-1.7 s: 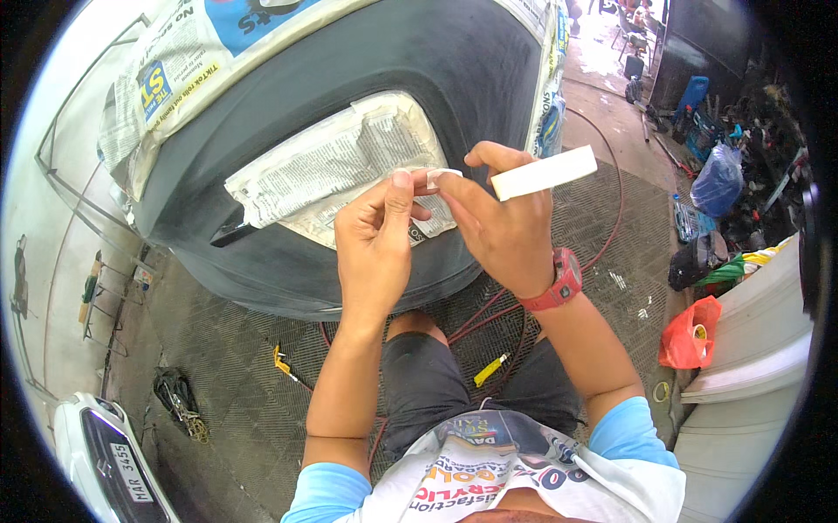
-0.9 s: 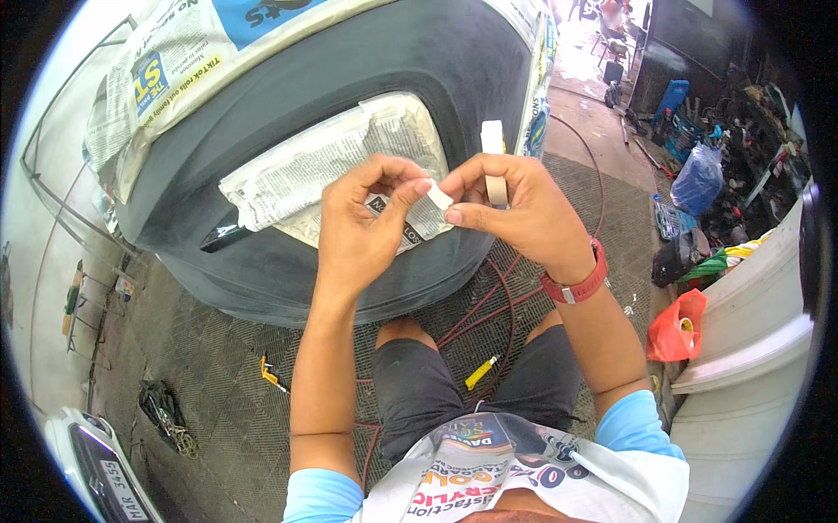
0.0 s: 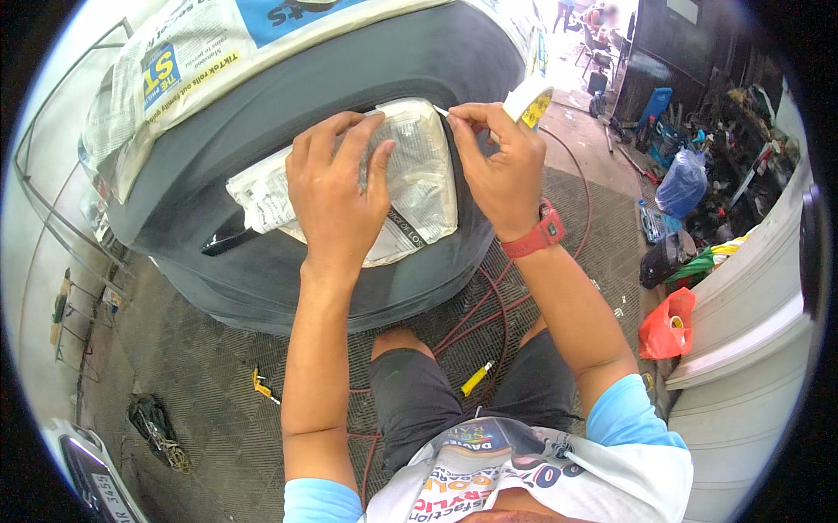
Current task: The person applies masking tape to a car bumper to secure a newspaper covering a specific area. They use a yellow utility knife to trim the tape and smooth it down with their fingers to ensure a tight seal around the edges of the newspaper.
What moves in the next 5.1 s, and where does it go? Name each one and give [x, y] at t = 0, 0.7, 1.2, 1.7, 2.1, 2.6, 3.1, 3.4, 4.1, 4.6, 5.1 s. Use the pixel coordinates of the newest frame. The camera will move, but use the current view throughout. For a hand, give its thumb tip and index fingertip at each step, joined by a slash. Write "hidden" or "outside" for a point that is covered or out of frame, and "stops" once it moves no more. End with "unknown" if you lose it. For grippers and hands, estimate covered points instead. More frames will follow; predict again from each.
masking tape roll: [529, 102] [529, 104] [531, 105] [534, 101] [533, 103] [531, 99] [529, 109] [525, 111] [502, 113] [506, 128] [520, 149]
left hand: [386, 144]/[379, 119] [395, 150]/[384, 117] [397, 151]/[382, 117] [399, 156]/[382, 118] [400, 158]/[382, 116] [402, 161]/[382, 117] [401, 163]/[383, 116] [401, 165]/[382, 119] [378, 138]/[425, 110] [370, 138]/[417, 111] [423, 134]/[414, 116]
right hand: [460, 121]/[459, 113] [453, 122]/[454, 114] [451, 121]/[457, 114] [453, 115]/[461, 111] [451, 118]/[461, 114] [450, 113]/[460, 113] [447, 122]/[457, 123] [444, 127]/[453, 128] [430, 141]/[438, 135] [432, 151]/[441, 139] [460, 184]/[465, 174]

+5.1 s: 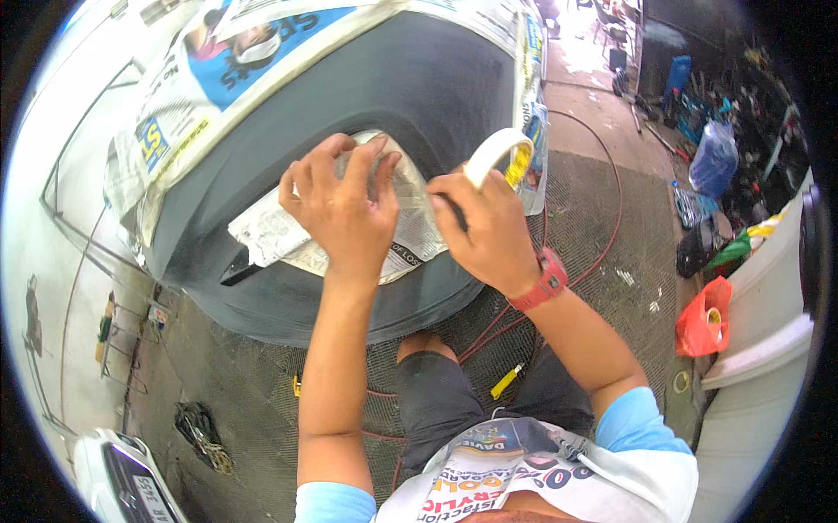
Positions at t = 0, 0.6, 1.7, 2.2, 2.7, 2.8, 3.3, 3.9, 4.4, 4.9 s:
masking tape roll: [499, 158] [440, 269] [427, 247] [404, 289] [434, 325] [439, 326] [427, 238] [393, 95] [371, 65] [371, 58]
long masking tape strip: hidden hidden hidden hidden [344, 306] [340, 321] [386, 290] [288, 200] [289, 188] [294, 181]
left hand: [394, 159]/[380, 144] [434, 264]/[425, 257] [373, 207]/[356, 184] [358, 274]/[354, 277] [270, 277]/[275, 284] [260, 277]/[267, 286] [366, 291]/[352, 277] [247, 231]/[230, 219] [249, 226]/[243, 216] [245, 225]/[245, 215]
right hand: [437, 204]/[442, 193] [441, 288]/[431, 234] [437, 272]/[424, 230] [418, 305]/[404, 275] [422, 326]/[423, 320] [423, 365]/[426, 357] [380, 309]/[383, 272] [358, 158]/[349, 149] [348, 146]/[351, 134] [359, 139]/[356, 132]

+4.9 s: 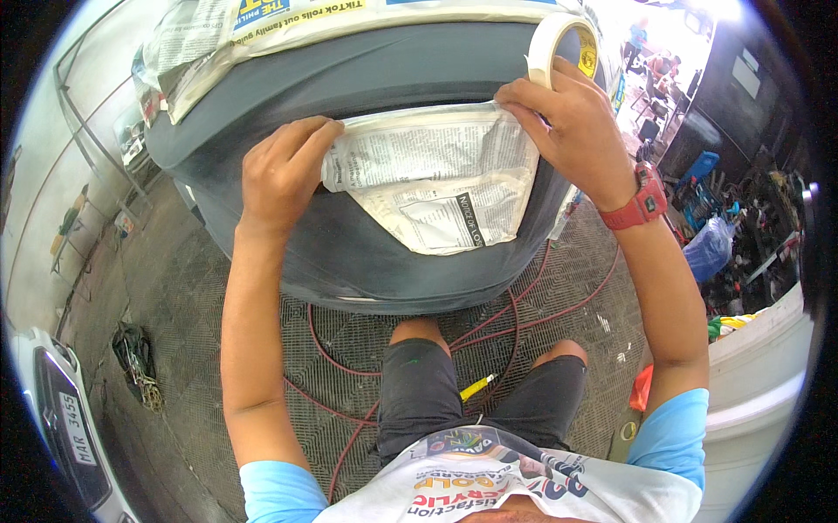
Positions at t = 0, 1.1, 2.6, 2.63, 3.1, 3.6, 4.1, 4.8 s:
masking tape roll: [563, 51] [581, 58] [547, 35] [543, 34] [528, 30] stops
left hand: [321, 137]/[332, 125] [322, 132]/[329, 120] [316, 135]/[311, 134] stops

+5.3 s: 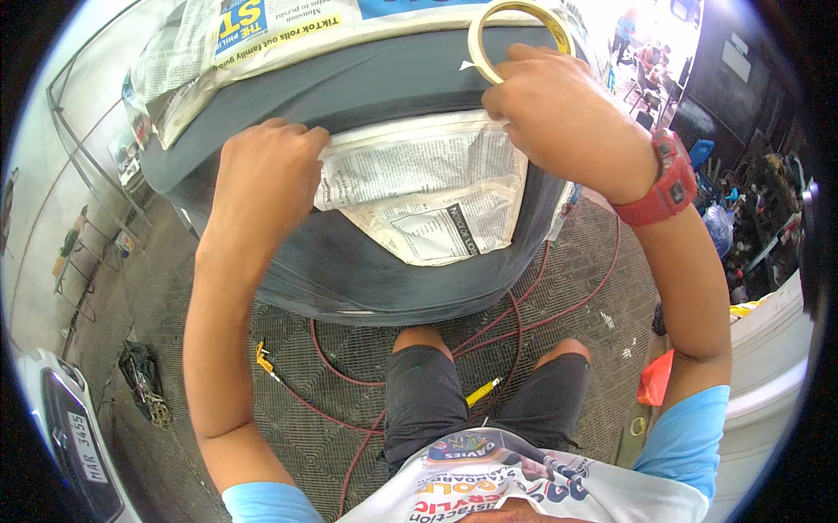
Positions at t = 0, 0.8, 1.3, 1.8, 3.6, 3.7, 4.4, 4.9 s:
masking tape roll: [520, 43] [581, 256] [533, 310] [487, 343] [425, 332] [417, 336] [364, 352] [399, 233]
small masking tape strip: hidden hidden hidden hidden hidden hidden [340, 333] [337, 257]
left hand: [310, 161]/[314, 146] [478, 131]/[480, 115] [477, 138]/[485, 112] [318, 173]/[312, 144] [349, 269]/[357, 235] [352, 289]/[360, 257] [321, 313]/[316, 311] [315, 242]/[306, 224]
right hand: [510, 111]/[510, 111] [538, 283]/[539, 274] [502, 332]/[503, 328] [469, 374]/[468, 370] [413, 341]/[433, 316] [403, 346]/[424, 317] [359, 346]/[361, 345] [329, 274]/[364, 215]

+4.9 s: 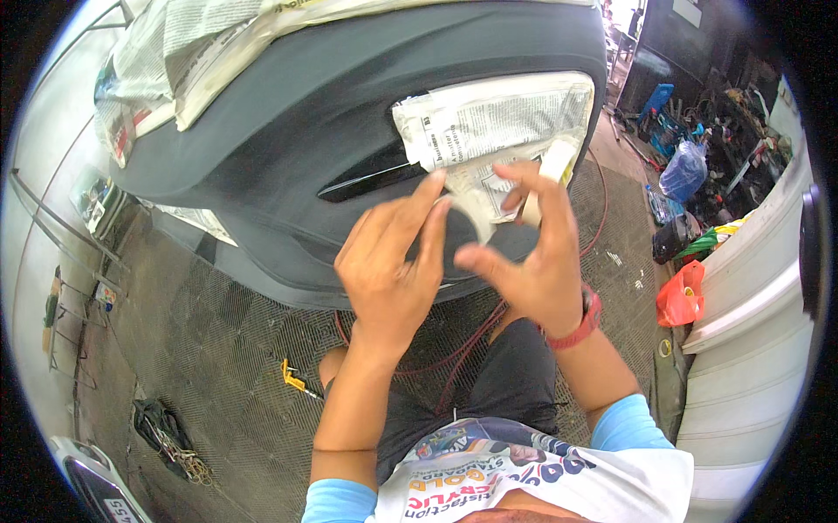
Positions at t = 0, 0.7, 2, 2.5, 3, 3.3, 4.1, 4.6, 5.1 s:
masking tape roll: [550, 177] [502, 47] [475, 28] [464, 30] stops
small masking tape strip: [469, 216] [420, 99] [405, 101] stops
left hand: [432, 206]/[425, 185] [393, 131]/[390, 116] [366, 130]/[372, 112] [376, 139]/[379, 119] [381, 142]/[386, 120] [367, 128]/[374, 107] [377, 140]/[388, 113] [396, 138]/[386, 120] [392, 140]/[382, 131]
right hand: [465, 236]/[506, 165] [453, 97]/[444, 92] [435, 96]/[436, 90] [447, 95]/[443, 95] [437, 96]/[439, 91] [438, 96]/[442, 93] [443, 97]/[439, 95] [435, 97]/[440, 92] [432, 97]/[441, 93]

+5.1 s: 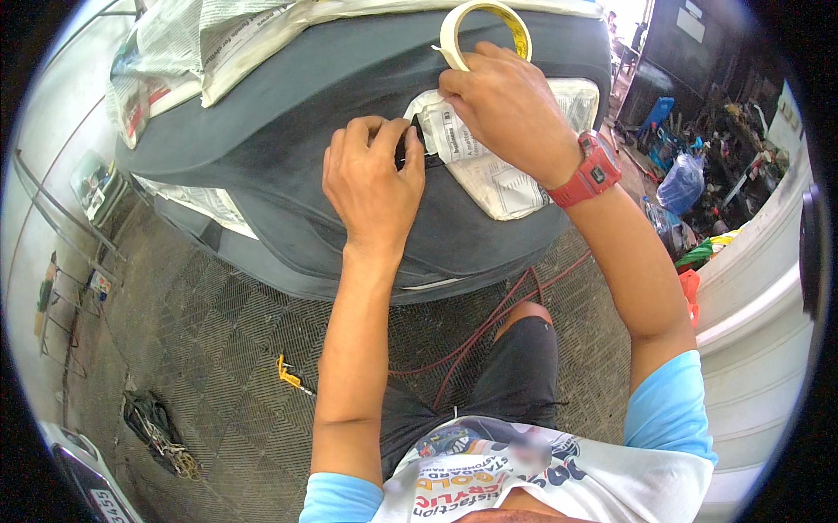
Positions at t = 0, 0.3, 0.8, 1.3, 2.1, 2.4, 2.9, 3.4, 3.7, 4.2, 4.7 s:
masking tape roll: [486, 37] [485, 40] [476, 46] [483, 48] [493, 35] [496, 37] [527, 55] [506, 55] [558, 272] [559, 379] [528, 367]
left hand: [411, 134]/[402, 125] [408, 133]/[399, 127] [407, 132]/[395, 128] [420, 141]/[406, 132] [462, 152]/[428, 128] [432, 145]/[399, 104] [436, 127]/[423, 96] [433, 124]/[426, 95] [441, 120]/[436, 90] [388, 115]/[382, 85] [410, 120]/[385, 93]
right hand: [451, 95]/[459, 92] [451, 94]/[459, 92] [456, 98]/[454, 96] [456, 96]/[460, 97] [459, 94]/[461, 87] [460, 94]/[460, 88] [467, 104]/[469, 92] [459, 105]/[455, 92] [580, 170]/[575, 155] [541, 364]/[544, 364] [505, 359]/[517, 356]

